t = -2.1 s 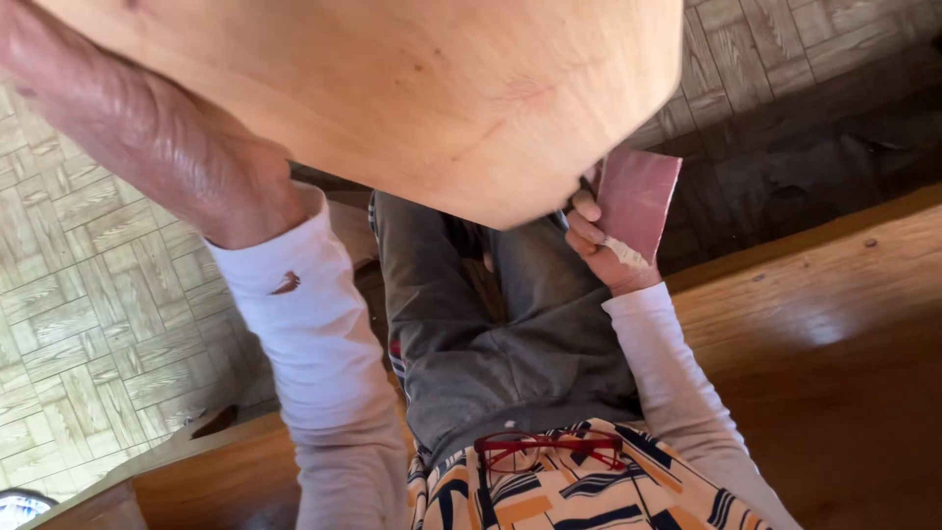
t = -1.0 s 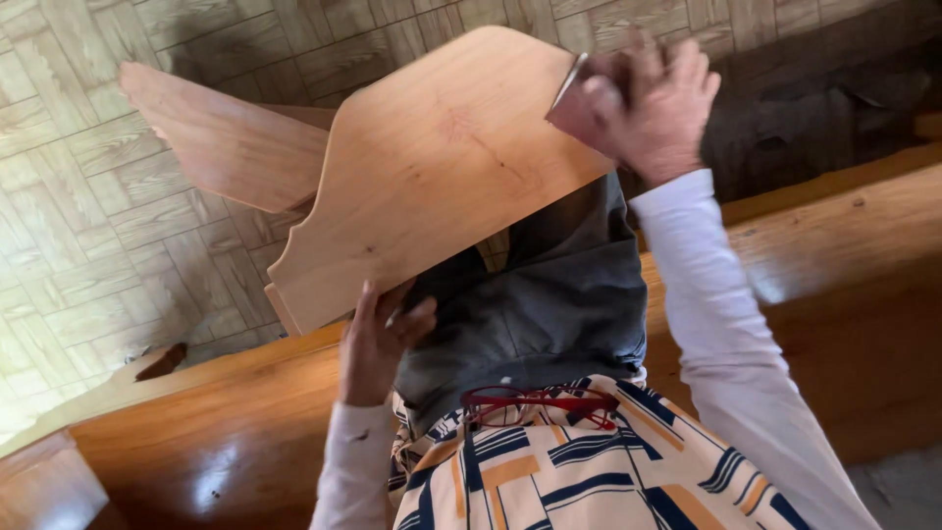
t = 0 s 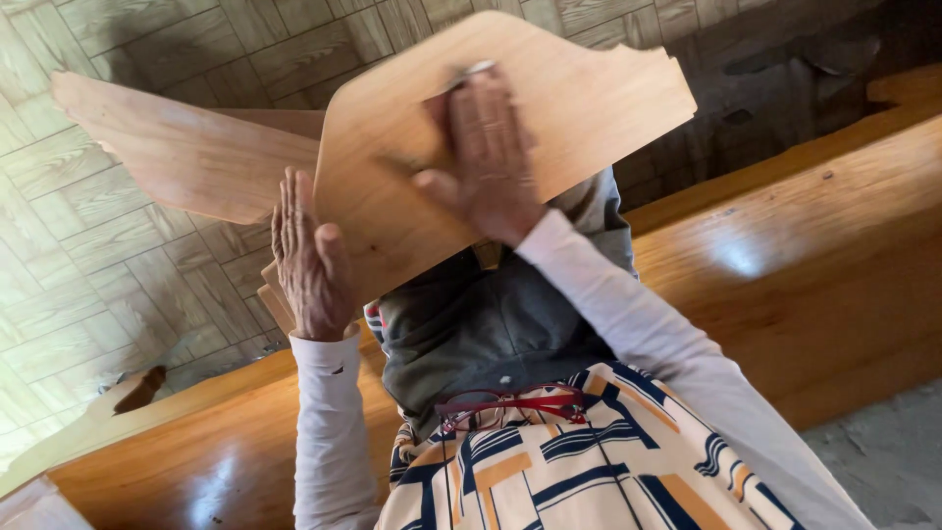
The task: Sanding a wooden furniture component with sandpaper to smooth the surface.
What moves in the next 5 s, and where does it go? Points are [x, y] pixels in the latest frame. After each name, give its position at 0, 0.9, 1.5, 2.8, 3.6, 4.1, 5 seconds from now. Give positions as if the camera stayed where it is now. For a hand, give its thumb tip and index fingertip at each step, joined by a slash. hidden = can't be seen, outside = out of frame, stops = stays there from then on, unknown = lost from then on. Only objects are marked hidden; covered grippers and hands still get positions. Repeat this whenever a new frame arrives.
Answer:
folded maroon sandpaper: [468, 106] [431, 80] [530, 56] [681, 91] [310, 271] [653, 93] [365, 227]
left hand: [326, 233]/[299, 178] [292, 258]/[267, 198] [272, 283]/[257, 241] [263, 269]/[257, 227] [163, 336]/[194, 245] [296, 244]/[248, 226] [238, 264]/[237, 241]
right hand: [420, 185]/[457, 100] [380, 142]/[394, 73] [491, 102]/[501, 44] [631, 116]/[661, 67] [326, 374]/[279, 320] [613, 150]/[616, 94] [370, 314]/[331, 258]

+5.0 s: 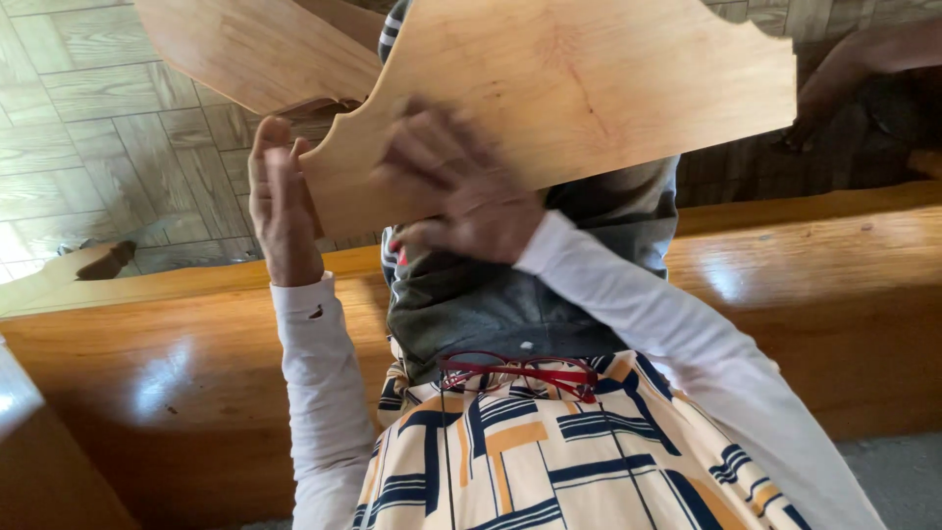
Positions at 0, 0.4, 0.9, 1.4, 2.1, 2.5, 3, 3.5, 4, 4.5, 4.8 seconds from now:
shaped wooden panel: [552, 96] [531, 96] [531, 100] [522, 99] [541, 95] [551, 93] [558, 91] [549, 102] stops
folded maroon sandpaper: [427, 144] [772, 70] [313, 142] [331, 146] [354, 150] [396, 102] [450, 41] [756, 73] [496, 44] [544, 57] [576, 66]
left hand: [277, 146]/[271, 122] [292, 152]/[304, 133] [197, 202]/[210, 146] [435, 163]/[379, 110] [329, 43]/[320, 0] [328, 149]/[281, 109] [296, 171]/[296, 148] [307, 166]/[302, 143] [269, 167]/[302, 142] [295, 165]/[331, 166] [285, 161]/[319, 157]
right hand: [410, 239]/[379, 168] [710, 102]/[747, 46] [309, 257]/[268, 174] unknown

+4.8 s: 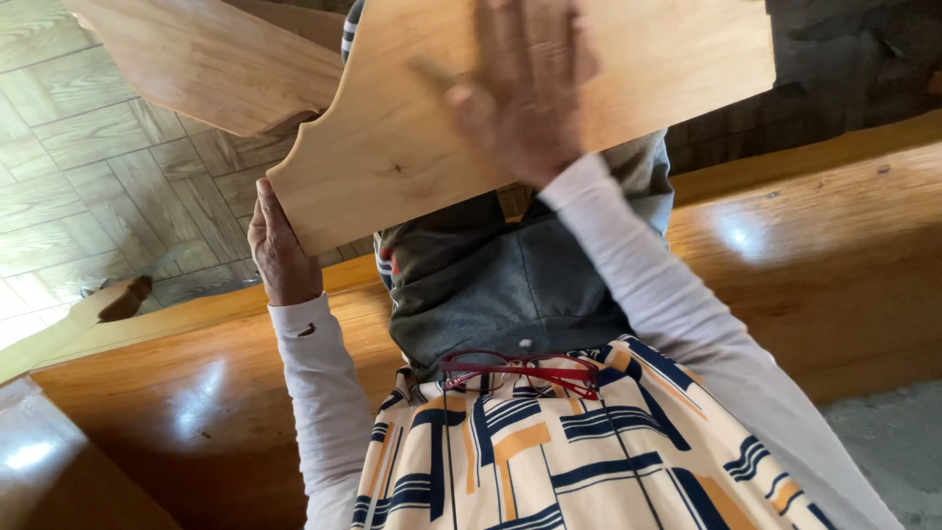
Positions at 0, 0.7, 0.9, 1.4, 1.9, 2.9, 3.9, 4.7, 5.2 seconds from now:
folded maroon sandpaper: [545, 44] [670, 52] [705, 55] [331, 182] [691, 50] [641, 64] [368, 187] [467, 82] [488, 62]
left hand: [262, 187]/[296, 176] [270, 182]/[297, 168] [303, 246]/[252, 178] [195, 222]/[279, 156] [210, 217]/[284, 149] [292, 192]/[287, 165] [219, 230]/[266, 166] [356, 191]/[296, 139] [309, 171]/[246, 144]
right hand: [452, 88]/[484, 12] [683, 63]/[731, 8] [624, 82]/[677, 18] [327, 305]/[278, 219] [652, 115]/[668, 41] [604, 132]/[592, 74] [364, 297]/[323, 217] [426, 204]/[412, 120] [432, 104]/[433, 83]

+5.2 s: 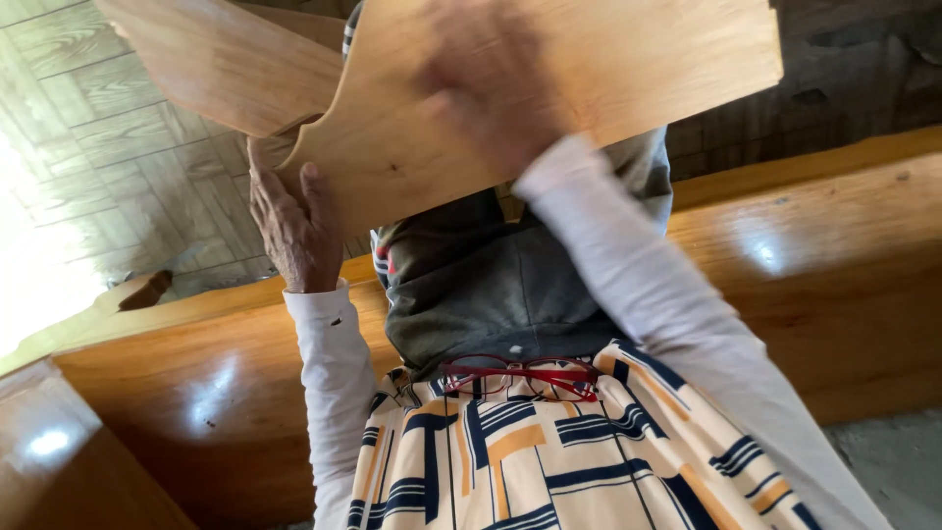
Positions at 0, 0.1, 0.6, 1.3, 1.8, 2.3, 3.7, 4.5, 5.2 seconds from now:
folded maroon sandpaper: [480, 64] [484, 61] [504, 48] [746, 36] [359, 144] hidden hidden hidden [336, 241]
left hand: [307, 169]/[249, 143] [309, 165]/[256, 137] [209, 203]/[215, 147] [314, 170]/[281, 141] [228, 199]/[222, 162] [325, 179]/[276, 147] [287, 203]/[240, 148] [334, 179]/[270, 148] [275, 152]/[220, 107]
right hand: [424, 105]/[428, 85] [562, 43]/[579, 50] [441, 120]/[470, 38] [710, 46]/outside [323, 240]/[306, 148] [616, 46]/[637, 15] [501, 17]/[519, 16] [663, 25]/outside [330, 308]/[300, 241]

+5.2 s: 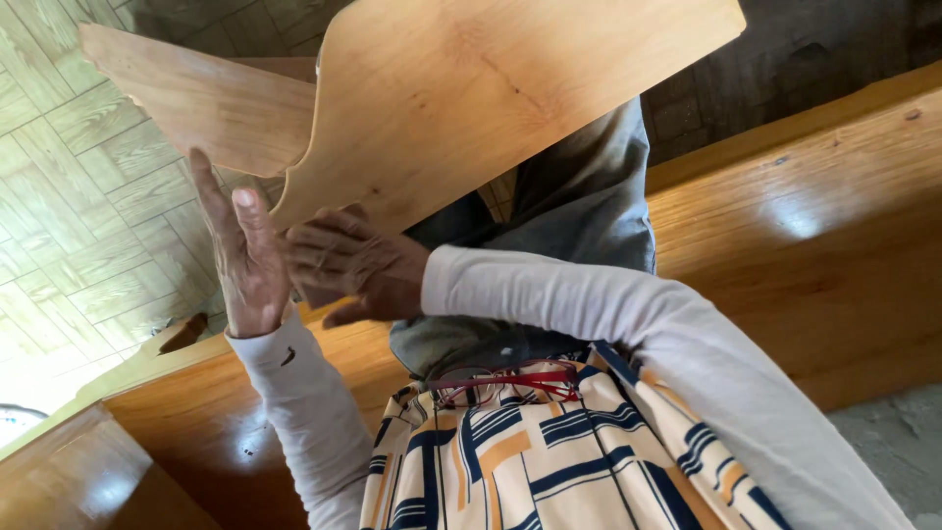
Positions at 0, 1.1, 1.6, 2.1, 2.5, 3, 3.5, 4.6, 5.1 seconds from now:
folded maroon sandpaper: [327, 258] [306, 156] [325, 168] [345, 180] [498, 89] [499, 61] hidden hidden [743, 22]
left hand: [245, 179]/[195, 145] [206, 204]/[171, 188] [275, 186]/[257, 167] [176, 226]/[234, 170] [210, 193]/[267, 160] [233, 194]/[248, 174] [240, 183]/[251, 161] [300, 47]/[267, 9] outside
right hand: [327, 323]/[293, 262] [276, 229]/[252, 141] [662, 3]/outside [328, 265]/[308, 195] [484, 156]/[474, 94] [462, 115]/[467, 63] [388, 142]/[370, 105] [427, 47]/[422, 14] outside

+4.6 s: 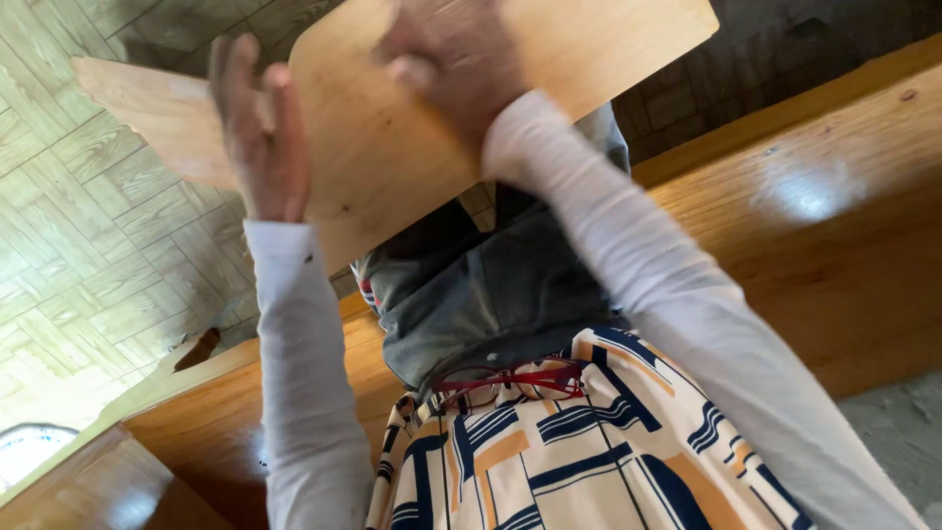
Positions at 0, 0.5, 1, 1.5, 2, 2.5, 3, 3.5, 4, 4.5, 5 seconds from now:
shaped wooden panel: [456, 96] [465, 93] [447, 105] [477, 67] [493, 128] [470, 124] [481, 107] [476, 130] [485, 124] [468, 133] [472, 128]
folded maroon sandpaper: hidden [718, 15] [736, 16] [686, 22] outside outside [315, 174] [330, 181] [345, 187] [336, 167] [326, 142]
left hand: [278, 78]/[244, 44] outside [397, 47]/[319, 36] [391, 129]/[269, 69] [486, 224]/[499, 186] [535, 224]/[523, 161] [223, 179]/[207, 171] [228, 155]/[263, 147] [222, 160]/[257, 147] [220, 163]/[262, 149] [136, 216]/[243, 159]
right hand: [403, 66]/[395, 34] outside outside outside outside [581, 39]/outside [320, 285]/[278, 189] outside [313, 288]/[300, 184] outside [324, 215]/[300, 112]

